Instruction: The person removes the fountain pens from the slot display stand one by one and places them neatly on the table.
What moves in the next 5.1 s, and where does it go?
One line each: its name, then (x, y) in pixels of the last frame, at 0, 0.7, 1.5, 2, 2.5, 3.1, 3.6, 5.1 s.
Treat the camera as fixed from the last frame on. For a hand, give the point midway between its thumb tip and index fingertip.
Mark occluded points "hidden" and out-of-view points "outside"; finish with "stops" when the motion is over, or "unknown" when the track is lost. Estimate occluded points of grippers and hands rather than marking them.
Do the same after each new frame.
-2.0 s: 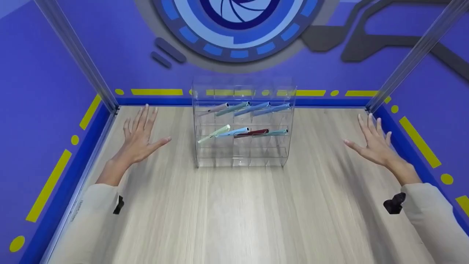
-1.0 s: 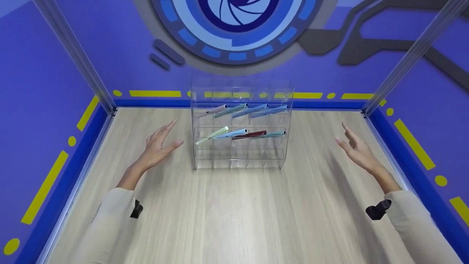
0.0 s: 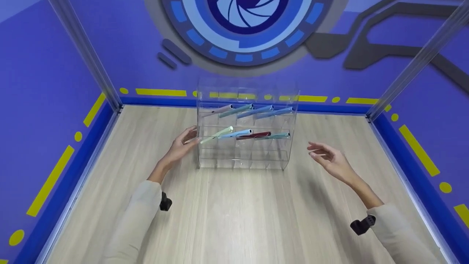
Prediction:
teal fountain pen: (277, 136) (277, 136) (277, 136) (277, 136) (278, 136) (285, 137) (296, 135) (310, 156)
right hand: (312, 152) (299, 150) (286, 138) (279, 139) (277, 138) (289, 139) (302, 133) (309, 151)

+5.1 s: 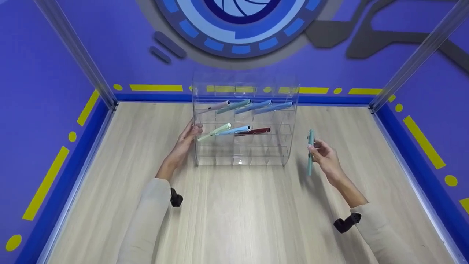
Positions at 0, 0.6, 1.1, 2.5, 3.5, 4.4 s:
teal fountain pen: (311, 152) (303, 166) (299, 174) stops
right hand: (310, 146) (303, 161) (300, 165) (299, 161) (273, 136) (257, 135)

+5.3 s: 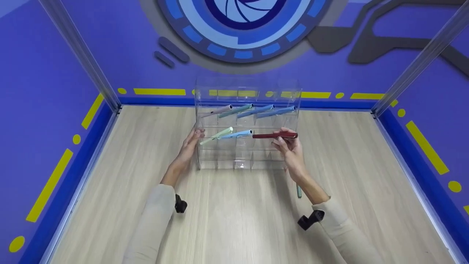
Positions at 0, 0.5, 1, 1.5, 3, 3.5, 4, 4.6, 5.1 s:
dark red fountain pen: (275, 136) (293, 140) (312, 152) (315, 161) (309, 179) stops
right hand: (282, 137) (300, 137) (316, 143) (316, 152) (310, 171) (307, 172) (311, 169) (286, 155) (262, 145)

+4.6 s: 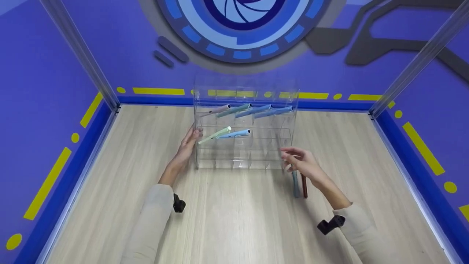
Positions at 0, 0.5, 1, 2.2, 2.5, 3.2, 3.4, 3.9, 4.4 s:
light blue fountain pen: (234, 134) (234, 134) (234, 134) (235, 134) (239, 134) (262, 130) (270, 134) (293, 143) (313, 150)
right hand: (284, 155) (260, 145) (248, 142) (243, 136) (247, 136) (274, 130) (281, 131) (302, 133) (319, 140)

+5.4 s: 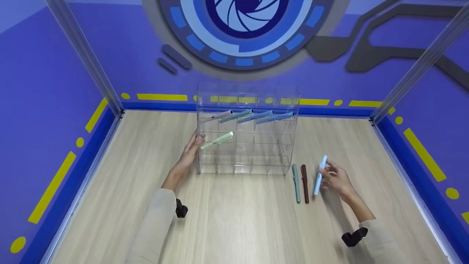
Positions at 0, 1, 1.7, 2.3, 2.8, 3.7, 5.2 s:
light blue fountain pen: (320, 175) (317, 184) stops
pale green fountain pen: (218, 140) (218, 140) (218, 140) (218, 140) (218, 140) (218, 140) (258, 140)
right hand: (323, 167) (318, 176) (321, 171) (305, 162) (271, 159) (234, 140) (269, 139)

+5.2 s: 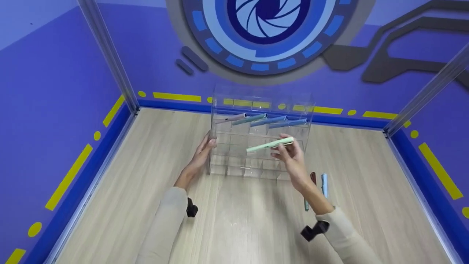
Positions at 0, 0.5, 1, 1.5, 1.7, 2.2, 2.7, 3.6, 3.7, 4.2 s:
pale green fountain pen: (270, 144) (329, 163) (342, 184) (340, 192) (339, 195) stops
right hand: (282, 144) (336, 153) (347, 173) (342, 182) (340, 185) (338, 189) (336, 188) (330, 166) (326, 159) (317, 135)

